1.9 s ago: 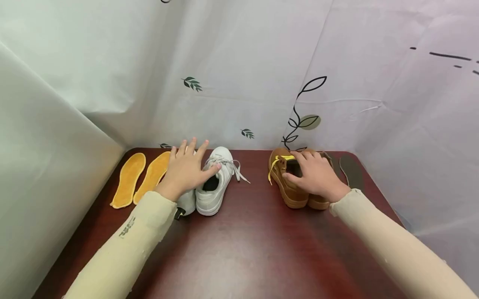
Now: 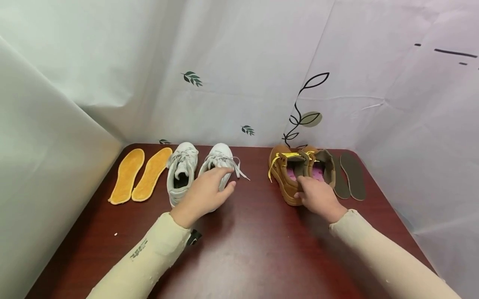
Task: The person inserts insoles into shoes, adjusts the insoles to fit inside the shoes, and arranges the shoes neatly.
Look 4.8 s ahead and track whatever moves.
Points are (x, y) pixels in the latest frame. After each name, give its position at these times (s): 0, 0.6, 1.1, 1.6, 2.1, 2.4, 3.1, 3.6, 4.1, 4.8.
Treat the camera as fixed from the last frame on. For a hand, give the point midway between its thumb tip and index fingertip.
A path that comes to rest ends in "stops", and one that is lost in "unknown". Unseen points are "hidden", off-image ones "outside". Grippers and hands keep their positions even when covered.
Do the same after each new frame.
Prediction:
brown shoe with yellow laces: (287, 175) (287, 174) (284, 174) (276, 178) (270, 187) (268, 191) (261, 192) (259, 199) (256, 205) (256, 206)
left hand: (231, 177) (241, 186) (254, 188) (251, 178) (250, 177) (252, 181) (243, 184) (245, 189) (243, 196) (242, 188)
right hand: (297, 195) (292, 191) (291, 197) (284, 204) (276, 217) (271, 221) (267, 219) (260, 232) (255, 236) (254, 240)

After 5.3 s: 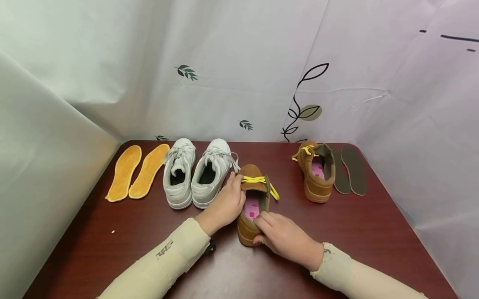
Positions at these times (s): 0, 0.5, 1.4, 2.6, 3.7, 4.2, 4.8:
right hand: (251, 238) (252, 238) (265, 208) (323, 151) (352, 172) (352, 179) (356, 184)

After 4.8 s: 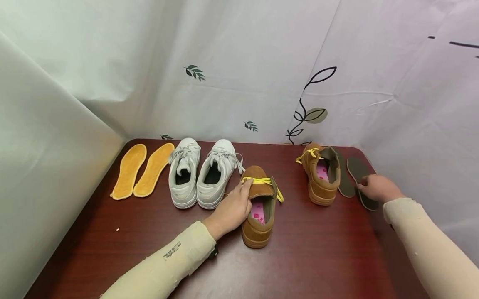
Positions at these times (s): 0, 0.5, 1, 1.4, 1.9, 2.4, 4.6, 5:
dark olive insole: (362, 183) (364, 187) (367, 189) (367, 191) (368, 192) (368, 182) (315, 197) (306, 210)
right hand: (360, 187) (366, 181) (363, 183) (362, 184) (365, 186) (365, 177) (308, 191) (297, 205)

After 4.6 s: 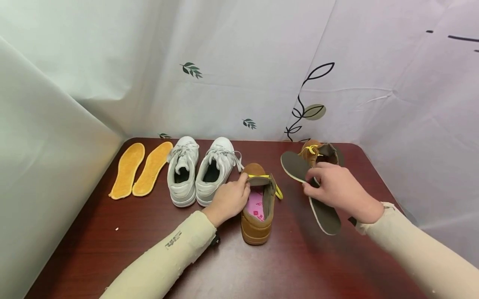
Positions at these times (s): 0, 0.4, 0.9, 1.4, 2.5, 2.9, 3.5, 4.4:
dark olive insole: (314, 194) (305, 207) (295, 226) (281, 220) (274, 222) (267, 212) (266, 216) (261, 204)
right hand: (307, 188) (296, 202) (284, 222) (270, 216) (269, 221) (263, 211) (260, 224) (256, 212)

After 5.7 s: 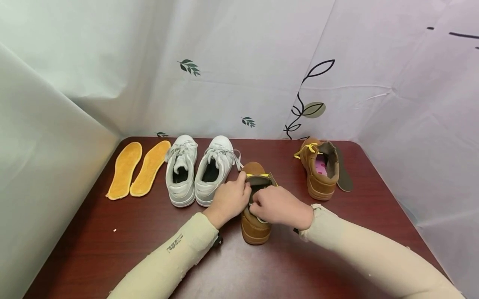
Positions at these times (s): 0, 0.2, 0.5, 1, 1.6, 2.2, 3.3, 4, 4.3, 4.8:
right hand: (258, 211) (256, 209) (254, 211) (262, 215) (262, 220) (262, 223) (264, 220) (270, 214) (273, 224) (267, 227)

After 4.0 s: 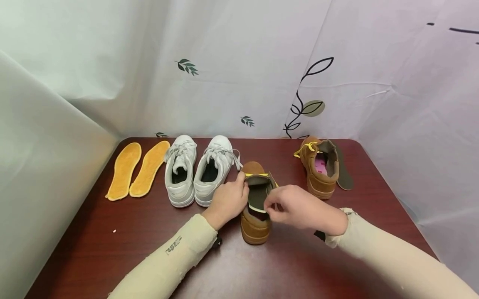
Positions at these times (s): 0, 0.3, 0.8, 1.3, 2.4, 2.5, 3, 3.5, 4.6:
dark olive insole: (258, 198) (258, 202) (257, 206) (258, 209) (267, 215) (266, 215) (273, 221) (281, 220) (262, 208)
right hand: (269, 214) (272, 224) (265, 227) (245, 215) (251, 215) (249, 208) (256, 217) (274, 217) (258, 204)

